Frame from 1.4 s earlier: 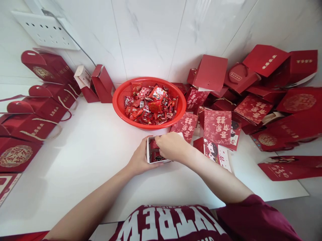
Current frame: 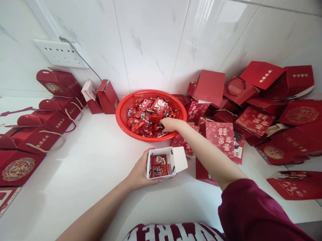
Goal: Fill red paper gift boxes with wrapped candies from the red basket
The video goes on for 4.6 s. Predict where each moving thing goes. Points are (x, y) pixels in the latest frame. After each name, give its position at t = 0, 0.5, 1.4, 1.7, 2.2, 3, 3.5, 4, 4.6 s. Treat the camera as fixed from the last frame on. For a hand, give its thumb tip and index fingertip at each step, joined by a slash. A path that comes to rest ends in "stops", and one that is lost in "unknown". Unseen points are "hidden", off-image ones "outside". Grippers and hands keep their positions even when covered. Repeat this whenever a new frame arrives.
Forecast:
red gift box with rope handles: (162, 163) (162, 163) (161, 164) (161, 165) (164, 167) (161, 165) (162, 177) (163, 179) (146, 181)
small shiny wrapped candy: (161, 127) (163, 123) (158, 167) (158, 168) hidden hidden hidden hidden hidden
left hand: (162, 182)/(156, 150) (162, 182)/(156, 150) (165, 181)/(157, 151) (165, 183)/(157, 149) (142, 158)/(147, 156) (157, 165)/(157, 152) (150, 167)/(160, 162) (161, 185)/(167, 168) (156, 195)/(159, 166)
right hand: (164, 132)/(161, 127) (163, 128)/(161, 123) (159, 165)/(161, 168) (162, 169)/(166, 174) (201, 164)/(197, 151) (171, 183)/(168, 172) (174, 174)/(170, 155) (172, 178)/(170, 157) (166, 194)/(160, 186)

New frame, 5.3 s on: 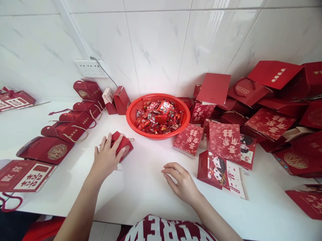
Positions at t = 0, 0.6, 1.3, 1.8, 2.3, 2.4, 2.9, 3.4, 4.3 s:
red gift box with rope handles: (121, 145) (108, 129) (83, 102) (85, 98) stops
flat red and white cartoon couple box: (220, 173) (220, 173) (220, 173) (220, 173) (220, 173) (220, 173) (220, 173) (221, 169) (280, 171)
left hand: (123, 148)/(121, 136) (113, 130)/(110, 123) (87, 105)/(72, 98) (84, 93)/(78, 93) (80, 91)/(77, 92) (82, 90)/(76, 89) (150, 158)/(160, 153) (171, 175)/(179, 161) (171, 175)/(179, 161)
right hand: (167, 175)/(162, 173) (167, 175)/(162, 173) (168, 171)/(162, 170) (168, 167)/(163, 166) (168, 168)/(163, 168) (167, 168)/(163, 168) (235, 165)/(235, 153) (223, 187)/(232, 165) (312, 200)/(317, 190)

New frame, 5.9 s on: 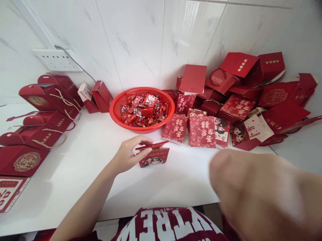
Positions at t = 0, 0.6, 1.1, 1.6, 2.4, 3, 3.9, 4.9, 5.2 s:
red cartoon couple gift box: (153, 155) (147, 155) (150, 148) (150, 150) (154, 149) (149, 142) (155, 146) (147, 142) (147, 142)
red candy packet with yellow emblem: hidden hidden hidden hidden (145, 109) (145, 109) (147, 113) (141, 104) (141, 104)
left hand: (150, 149)/(153, 143) (152, 140)/(146, 148) (150, 138)/(148, 142) (145, 141)/(153, 140) (140, 150)/(156, 137) (136, 138)/(154, 131) (152, 153)/(167, 137) (143, 148)/(159, 135) (144, 148)/(157, 133)

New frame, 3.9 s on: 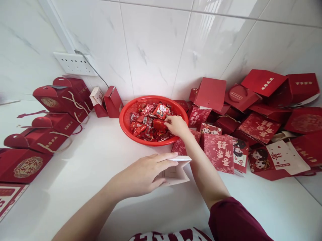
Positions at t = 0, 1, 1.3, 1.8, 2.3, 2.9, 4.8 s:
red cartoon couple gift box: (172, 171) (162, 163) (162, 162) (162, 165) (159, 162) (153, 168) (155, 169)
red candy packet with yellow emblem: (159, 125) (155, 115) stops
red and white candy packet: hidden (157, 138) (155, 133) (165, 128) (168, 166) (156, 171) hidden
left hand: (167, 179)/(188, 162) (157, 170)/(177, 157) (157, 171)/(175, 154) (156, 176)/(171, 158) (158, 176)/(170, 153) (160, 178)/(157, 168) (140, 161)/(146, 171)
right hand: (165, 123)/(164, 124) (156, 142)/(156, 143) (158, 131)/(157, 135) (168, 130)/(165, 127) (174, 165)/(168, 167) (154, 176)/(160, 175) (149, 178)/(161, 180)

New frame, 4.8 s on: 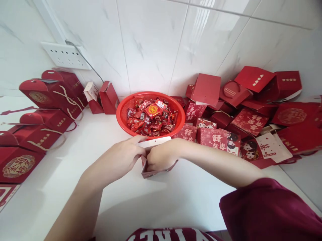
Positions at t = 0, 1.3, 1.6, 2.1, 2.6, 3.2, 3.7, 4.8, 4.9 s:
red cartoon couple gift box: (156, 161) (159, 156) (160, 161) (160, 161) (160, 161) (160, 161) (160, 161) (163, 157) (164, 157)
red candy packet with white characters and flowers: hidden (160, 120) (161, 133) (161, 137) (158, 142) (156, 138) (174, 139) (163, 160) (163, 160)
left hand: (140, 154)/(146, 164) (155, 148)/(154, 150) (157, 139)/(156, 139) (158, 143)/(156, 145) (156, 140)/(151, 148) (159, 146)/(162, 141) (156, 157)/(159, 158) (158, 166)/(162, 155) (159, 166)/(162, 156)
right hand: (149, 170)/(161, 172) (162, 119)/(162, 124) (162, 138)/(162, 141) (160, 138)/(166, 143) (160, 135)/(165, 144) (157, 141)/(154, 142) (175, 139)/(178, 138) (179, 121)/(176, 125) (177, 119)/(172, 123)

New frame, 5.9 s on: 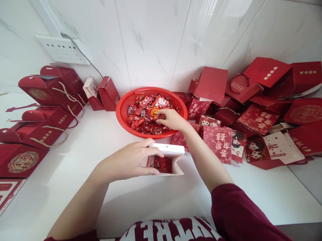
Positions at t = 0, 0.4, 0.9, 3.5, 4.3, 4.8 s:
red cartoon couple gift box: (165, 161) (165, 159) (163, 158) (122, 83) (123, 87) (123, 87)
red and yellow wrapped candy: (160, 116) (180, 144) hidden hidden hidden hidden
flat red floral gift box: (218, 143) (218, 143) (218, 143) (218, 143) (261, 120) (232, 119)
left hand: (160, 172)/(164, 159) (161, 168)/(164, 157) (155, 161)/(156, 131) (128, 81)/(120, 79) (176, 177)/(184, 162) (175, 177)/(182, 163)
right hand: (157, 122)/(156, 119) (175, 154)/(170, 144) (181, 159)/(180, 126) (175, 156)/(169, 153) (219, 133)/(242, 118) (210, 122)/(215, 114)

